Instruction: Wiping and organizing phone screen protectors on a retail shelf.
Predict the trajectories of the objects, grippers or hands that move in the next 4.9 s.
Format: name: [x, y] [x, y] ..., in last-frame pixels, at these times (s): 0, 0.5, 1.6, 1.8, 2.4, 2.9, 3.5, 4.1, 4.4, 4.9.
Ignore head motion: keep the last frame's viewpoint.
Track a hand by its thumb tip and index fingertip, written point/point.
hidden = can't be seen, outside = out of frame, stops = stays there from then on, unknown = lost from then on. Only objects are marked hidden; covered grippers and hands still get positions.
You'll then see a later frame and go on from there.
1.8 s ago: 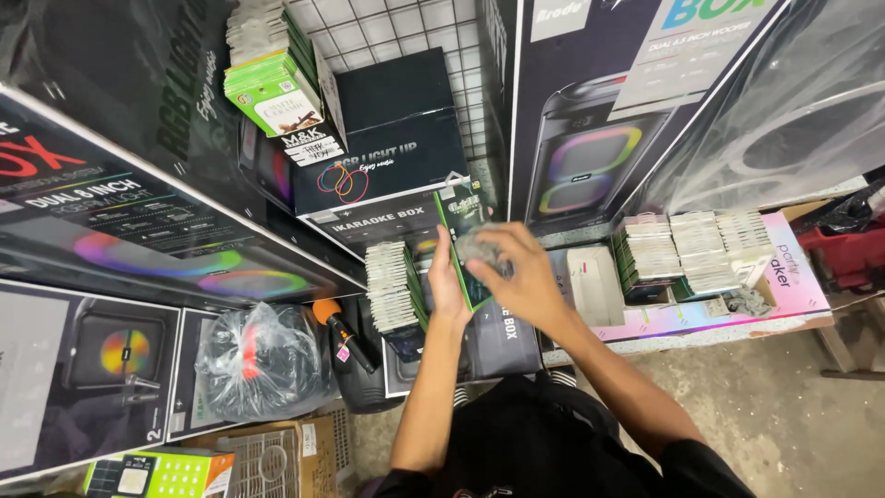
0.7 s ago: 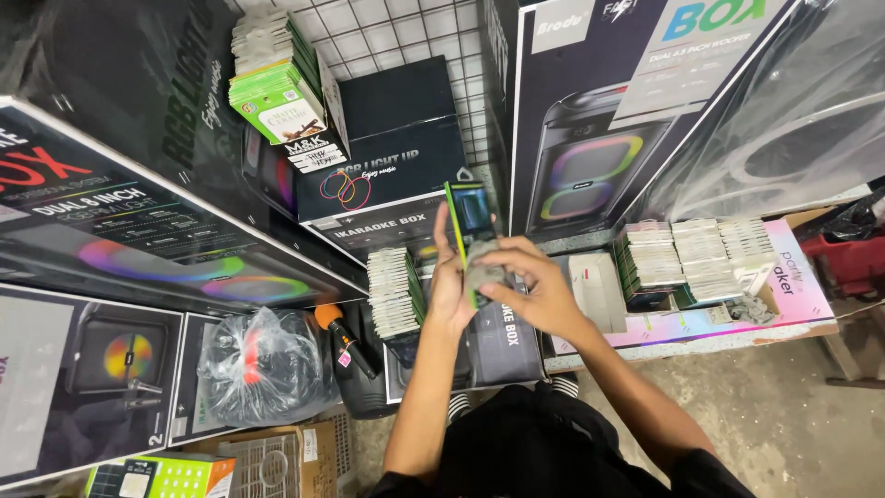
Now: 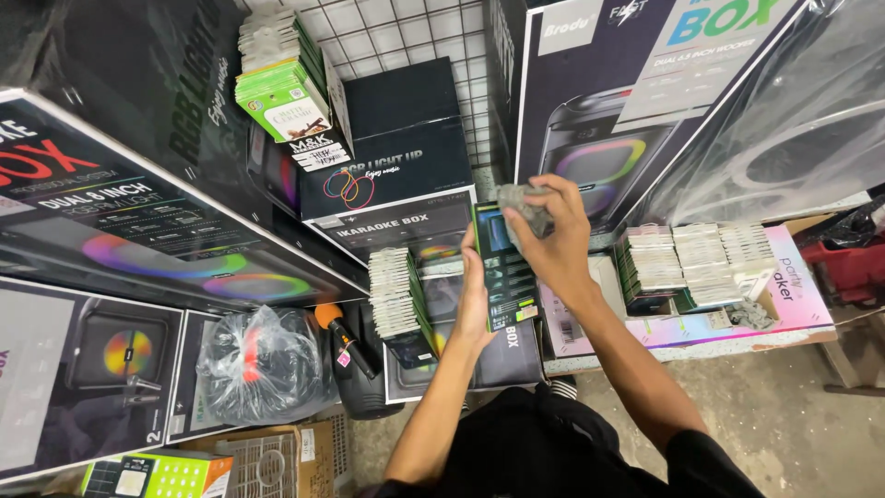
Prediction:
gray wiping cloth: [524, 209] [515, 212] [513, 253] [548, 234] [664, 225] [646, 232] [655, 225] [481, 296] [425, 322] [424, 328]
green-black screen protector pack: [503, 263] [492, 257] [511, 257] [518, 259] [601, 255] [604, 257] [601, 269] [580, 260] stops
left hand: [465, 250]/[482, 221] [460, 242]/[471, 214] [468, 248]/[500, 230] [487, 238]/[520, 218] [608, 240]/[604, 216] [610, 253]/[606, 233] [602, 268]/[592, 253] [478, 321]/[475, 299] [382, 348]/[354, 333] [389, 354]/[361, 339]
right hand: [510, 213]/[528, 200] [503, 211]/[512, 185] [500, 252]/[502, 226] [537, 233]/[547, 215] [634, 230]/[643, 202] [630, 237]/[634, 221] [642, 224]/[652, 208] [471, 302]/[472, 278] [412, 342]/[426, 300] [411, 341]/[421, 314]

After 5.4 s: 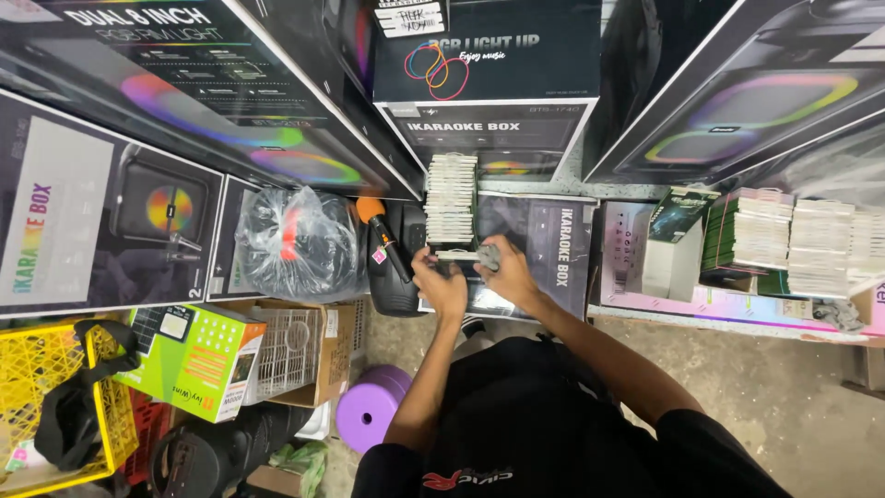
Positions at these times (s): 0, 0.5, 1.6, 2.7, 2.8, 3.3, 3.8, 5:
gray wiping cloth: [488, 256] [518, 231] [675, 130] [618, 161] [587, 181] [606, 178] [592, 198] [643, 156]
green-black screen protector pack: [460, 261] [480, 256] [602, 189] [562, 167] [556, 158] [549, 163] [545, 175] [580, 206]
left hand: [454, 267]/[425, 249] [477, 248]/[444, 230] [579, 170]/[603, 137] [529, 153]/[554, 113] [524, 147]/[547, 111] [539, 151]/[540, 113] [555, 151]/[545, 107] [563, 156]/[607, 152]
right hand: [475, 264]/[486, 242] [500, 239]/[510, 218] [649, 141]/[690, 90] [601, 177]/[622, 140] [575, 202]/[592, 161] [597, 188]/[611, 155] [593, 214]/[594, 174] [639, 167]/[646, 129]

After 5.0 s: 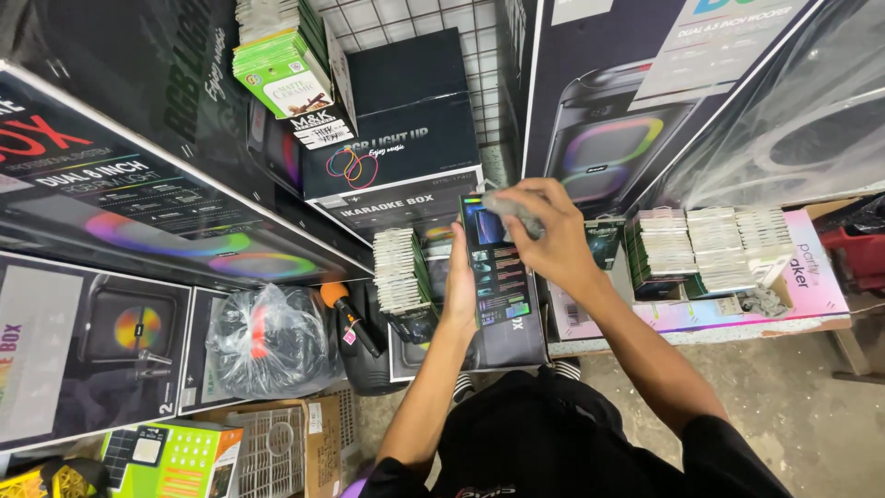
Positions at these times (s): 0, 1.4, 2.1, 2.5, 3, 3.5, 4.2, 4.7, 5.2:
gray wiping cloth: [509, 212] [606, 243] [674, 228] [675, 211] [649, 231] [536, 270] [433, 307] [481, 247] [522, 199]
green-black screen protector pack: [495, 257] [551, 265] [618, 242] [620, 242] [603, 249] stops
green-black screen protector pack: [413, 326] [413, 326] [413, 326] [413, 326] [413, 326] [413, 326] [424, 327] [465, 294] [505, 253]
left hand: [454, 223]/[491, 212] [566, 228]/[556, 201] [626, 248]/[619, 218] [631, 246]/[621, 218] [621, 245]/[614, 231] [517, 268]/[517, 264] [399, 330]/[382, 320] [450, 287]/[441, 264] [470, 234]/[487, 213]
right hand: [511, 220]/[502, 192] [597, 238]/[599, 213] [664, 222]/[669, 212] [667, 214]/[673, 200] [650, 226]/[663, 204] [538, 280]/[527, 237] [420, 313]/[431, 293] [462, 251]/[480, 232] [513, 208]/[519, 185]

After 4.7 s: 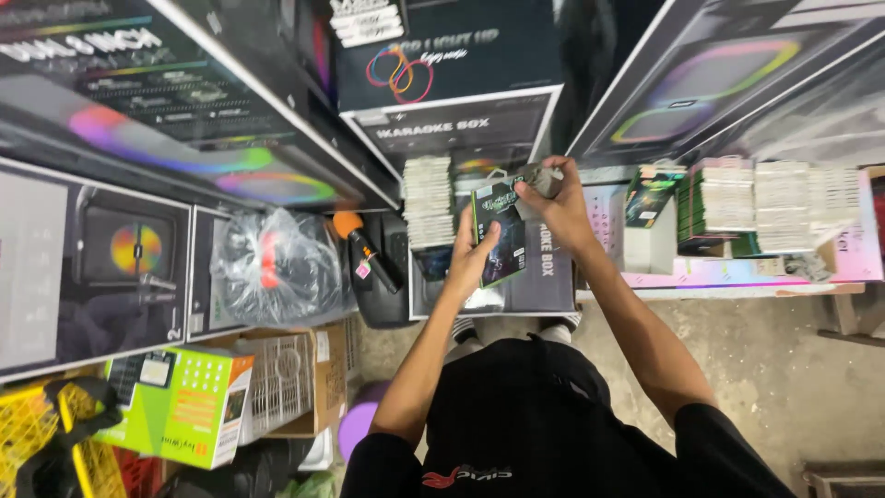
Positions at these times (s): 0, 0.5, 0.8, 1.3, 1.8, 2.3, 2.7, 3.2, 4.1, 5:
gray wiping cloth: [541, 183] [628, 127] [622, 124] [639, 118] [610, 159] [582, 181] [570, 214] [581, 203] [596, 147] [581, 195]
green-black screen protector pack: [499, 232] [562, 191] [572, 190] [559, 178] [546, 180] [525, 166] [508, 163] [537, 174] [539, 186] [514, 169]
left hand: [501, 226]/[490, 198] [546, 167]/[563, 143] [555, 158]/[565, 137] [539, 154]/[572, 134] [522, 159]/[569, 147] [500, 147]/[537, 130] [497, 148]/[511, 120] [548, 176]/[521, 124] [520, 164]/[532, 127] [485, 152]/[506, 116]
right hand: [519, 186]/[541, 165] [612, 138]/[628, 108] [598, 136]/[626, 92] [623, 131]/[653, 76] [603, 172]/[611, 131] [580, 194]/[581, 157] [568, 221]/[562, 193] [575, 212]/[571, 165] [584, 157]/[591, 117] [578, 209]/[568, 175]

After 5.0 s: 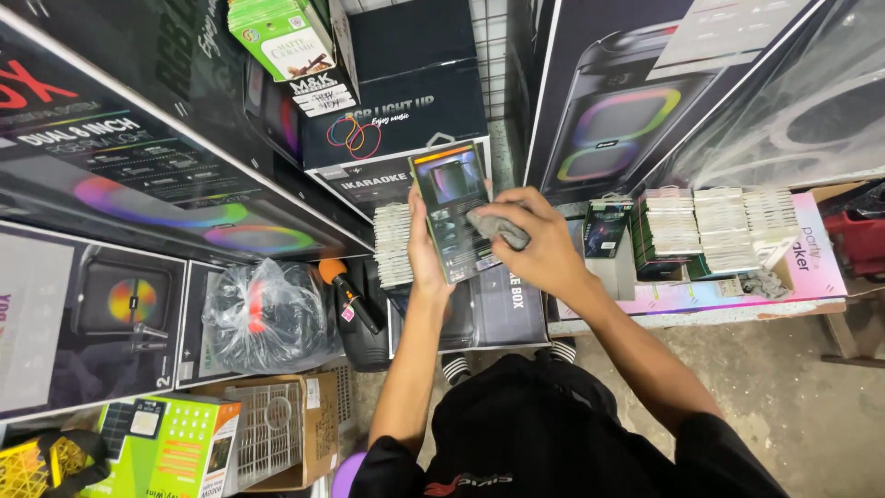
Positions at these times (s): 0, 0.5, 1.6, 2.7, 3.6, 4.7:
gray wiping cloth: [498, 228] [498, 230] [679, 197] [693, 203] [670, 215] [434, 283]
green-black screen protector pack: [458, 212] [484, 210] [622, 221] [624, 231] [603, 214] [580, 208]
left hand: [415, 198]/[433, 167] [453, 195]/[471, 167] [623, 199]/[625, 187] [618, 228]/[611, 193] [596, 219]/[589, 194] [411, 287]/[396, 270]
right hand: [499, 241]/[483, 212] [495, 243]/[487, 212] [670, 195]/[668, 179] [685, 203]/[692, 189] [659, 219]/[663, 200] [430, 298]/[428, 262]

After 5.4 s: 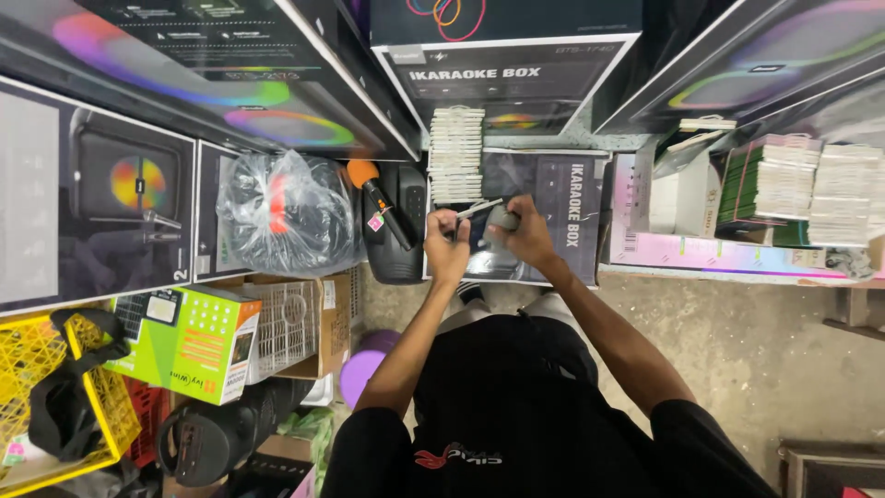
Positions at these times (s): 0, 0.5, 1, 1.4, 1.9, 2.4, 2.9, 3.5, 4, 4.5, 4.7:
gray wiping cloth: [502, 221] [610, 140] [676, 102] [687, 107] [649, 153] [626, 163] [630, 182] [680, 143] [636, 189] [674, 151] [721, 111]
green-black screen protector pack: [477, 219] [565, 182] [652, 150] [675, 158] [646, 127] [632, 114] [632, 121] [648, 136] [661, 137] [671, 175] [701, 185]
left hand: [465, 221]/[452, 215] [557, 180]/[550, 153] [588, 124]/[633, 120] [589, 110]/[652, 117] [568, 102]/[626, 105] [545, 84]/[609, 81] [545, 90]/[610, 81] [556, 110]/[609, 105] [603, 129]/[597, 76] [586, 131]/[630, 116] [615, 134]/[638, 89]
right hand: [491, 226]/[513, 206] [602, 130]/[642, 117] [666, 109]/[687, 91] [665, 124]/[690, 81] [636, 166]/[650, 132] [622, 182]/[631, 143] [617, 195]/[627, 163] [667, 151]/[683, 116] [632, 206]/[639, 169] [659, 168]/[679, 129] [702, 112]/[731, 70]

